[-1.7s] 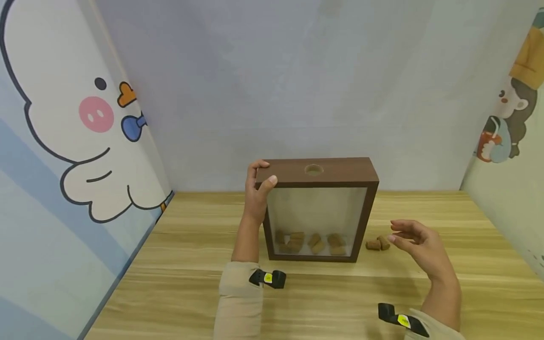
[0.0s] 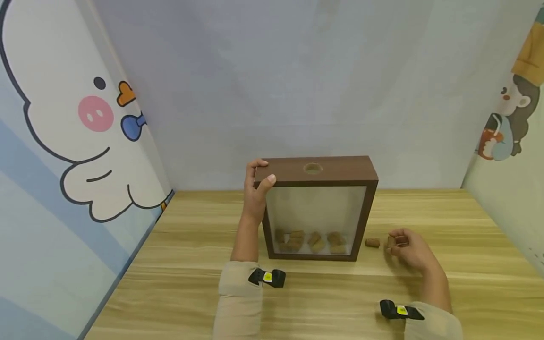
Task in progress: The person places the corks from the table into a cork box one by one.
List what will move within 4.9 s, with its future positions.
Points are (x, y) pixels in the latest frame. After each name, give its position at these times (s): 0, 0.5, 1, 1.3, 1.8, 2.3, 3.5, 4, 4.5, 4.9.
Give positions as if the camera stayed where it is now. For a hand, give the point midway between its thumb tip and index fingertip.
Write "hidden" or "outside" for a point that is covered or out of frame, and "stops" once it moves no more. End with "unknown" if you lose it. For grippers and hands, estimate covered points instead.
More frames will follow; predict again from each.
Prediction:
brown cork: (390, 244) (392, 229) (385, 207) (378, 193) (347, 169) (321, 157) hidden hidden hidden hidden
right hand: (379, 239) (380, 226) (373, 206) (368, 194) (337, 170) (314, 158) (361, 203) (375, 215) (374, 228) (369, 233)

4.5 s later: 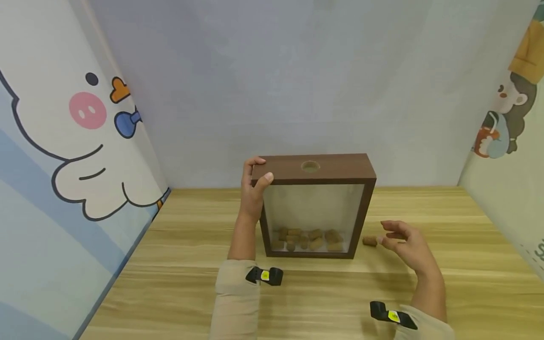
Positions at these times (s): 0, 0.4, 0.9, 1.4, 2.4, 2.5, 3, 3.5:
brown cork: (370, 241) (370, 241) (370, 242) (383, 237) (392, 195) (389, 189) (359, 167) (324, 156)
right hand: (370, 226) (365, 231) (362, 237) (375, 233) (380, 193) (376, 190) (349, 167) (317, 156)

